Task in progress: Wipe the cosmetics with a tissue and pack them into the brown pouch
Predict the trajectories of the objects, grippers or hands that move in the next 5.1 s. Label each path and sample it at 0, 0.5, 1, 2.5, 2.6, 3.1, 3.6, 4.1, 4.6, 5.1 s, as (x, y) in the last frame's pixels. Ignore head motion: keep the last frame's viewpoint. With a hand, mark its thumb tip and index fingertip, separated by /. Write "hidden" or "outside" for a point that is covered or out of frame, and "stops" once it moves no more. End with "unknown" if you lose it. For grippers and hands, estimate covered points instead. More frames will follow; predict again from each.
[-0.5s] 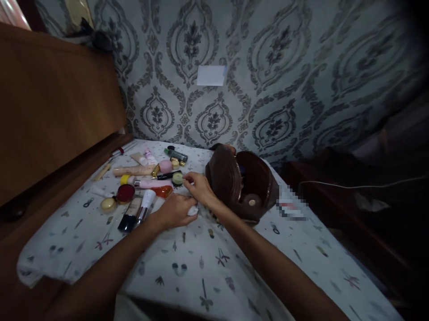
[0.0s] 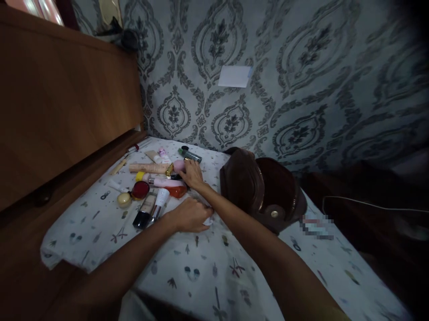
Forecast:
white tissue: (208, 220) (209, 218) (184, 185) (185, 180) (185, 181) (186, 180) (193, 182) (202, 187) (199, 179) (198, 185)
pink cosmetic jar: (178, 165) (180, 164) (203, 172) (198, 192) (198, 192) (201, 190) (201, 190) (207, 195) (200, 192) (199, 204)
left hand: (208, 226)/(206, 217) (209, 225)/(209, 214) (189, 174)/(190, 176) (192, 174)/(192, 180) (192, 174)/(193, 181) (192, 174)/(191, 176) (200, 180)/(196, 186) (205, 189)/(206, 181) (197, 183)/(199, 177) (202, 182)/(201, 182)
right hand: (180, 171)/(184, 164) (177, 167)/(182, 160) (204, 175)/(205, 171) (203, 195)/(202, 188) (204, 195)/(202, 187) (207, 193)/(206, 183) (203, 194)/(206, 183) (209, 192)/(207, 191) (208, 188)/(199, 193) (206, 186)/(199, 189)

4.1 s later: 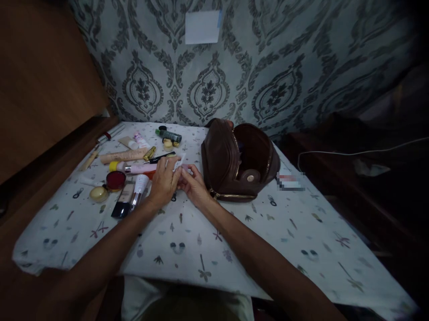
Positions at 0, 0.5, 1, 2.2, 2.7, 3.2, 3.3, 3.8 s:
white tissue: (176, 165) (171, 158) (171, 164) (169, 163) (165, 162) (172, 162) (177, 163) (171, 157)
pink cosmetic jar: (186, 172) (178, 171) (179, 183) (182, 170) stops
left hand: (179, 167)/(181, 158) (168, 162)/(173, 155) (173, 160)/(176, 160) (171, 161)/(175, 161) (165, 157)/(170, 160) (173, 161)/(178, 158) (177, 164)/(180, 157) (171, 163)/(174, 154)
right hand: (183, 169)/(184, 169) (182, 165)/(175, 172) (182, 163)/(175, 169) (187, 162)/(183, 164) (182, 167)/(182, 166) (181, 168)/(183, 165) (183, 167)/(184, 165) (184, 165)/(180, 165)

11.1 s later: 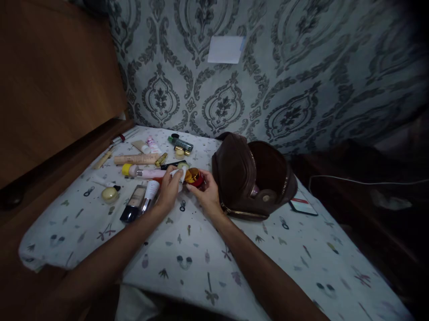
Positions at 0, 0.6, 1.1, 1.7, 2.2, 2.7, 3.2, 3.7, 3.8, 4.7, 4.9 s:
left hand: (182, 171)/(179, 174) (190, 175)/(192, 174) (188, 171)/(187, 178) (183, 166)/(185, 176) (188, 170)/(190, 171) (188, 169)/(188, 174) (191, 171)/(191, 177) (191, 170)/(189, 177) (193, 171)/(192, 176) (191, 170)/(190, 178) (189, 168)/(189, 176)
right hand: (186, 184)/(195, 171) (186, 191)/(190, 176) (184, 192)/(190, 175) (193, 184)/(191, 176) (199, 179)/(199, 178) (195, 183)/(195, 178) (194, 184)/(194, 176) (198, 181)/(196, 180) (196, 182)/(195, 178) (195, 183)/(195, 178) (200, 179)/(197, 178)

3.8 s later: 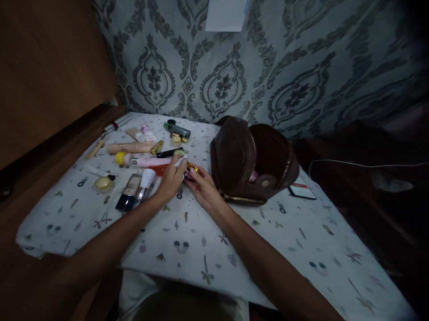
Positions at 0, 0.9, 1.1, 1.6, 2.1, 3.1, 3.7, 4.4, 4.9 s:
white tissue: (181, 161) (179, 162) (178, 161) (176, 161) (174, 160) (191, 163) (181, 163) (194, 172) (195, 176)
red jar with gold lid: (191, 171) (191, 169) (191, 168) (190, 167) (188, 171) (197, 167) (277, 133) (258, 156) (258, 156)
left hand: (188, 157)/(187, 162) (186, 156)/(186, 165) (183, 153)/(185, 163) (180, 154)/(186, 157) (177, 151)/(182, 151) (189, 164)/(197, 158) (187, 162)/(187, 158) (198, 172)/(199, 170) (200, 176)/(201, 173)
right hand: (192, 169)/(191, 164) (191, 170)/(191, 165) (195, 166)/(193, 164) (196, 164)/(196, 165) (191, 169)/(191, 165) (195, 164)/(197, 162) (267, 147)/(271, 122) (263, 164)/(256, 158) (263, 159)/(259, 151)

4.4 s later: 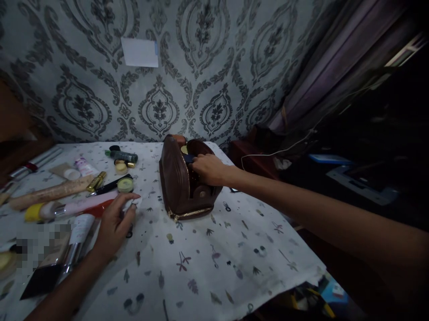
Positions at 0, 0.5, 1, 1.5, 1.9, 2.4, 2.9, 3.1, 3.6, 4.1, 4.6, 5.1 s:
white tissue: (132, 204) (134, 208) (140, 220) hidden hidden hidden (114, 204) (109, 193) (113, 193) (114, 196) (113, 198) (116, 201)
small green jar with dark lid: (125, 185) (125, 185) (125, 185) (125, 185) (123, 186) (128, 187) (126, 193) (123, 196) (123, 195) (122, 204) (128, 201) (130, 200)
left hand: (135, 204)/(139, 199) (139, 207)/(143, 202) (146, 216)/(149, 220) (147, 221)/(146, 222) (141, 218)/(141, 216) (127, 212)/(126, 211) (108, 196)/(116, 199) (100, 188)/(114, 185) (108, 191)/(119, 186) (108, 192)/(120, 191) (109, 194)/(121, 190) (114, 194)/(123, 192)
right hand: (198, 176)/(193, 171) (196, 172)/(193, 165) (171, 195)/(172, 199) (125, 198)/(122, 187) (123, 194)/(118, 181) (120, 194)/(126, 180) (121, 197)/(130, 184) (117, 201)/(127, 189) (118, 200)/(123, 189) (118, 213)/(127, 197) (120, 211)/(128, 191) (119, 212)/(131, 192)

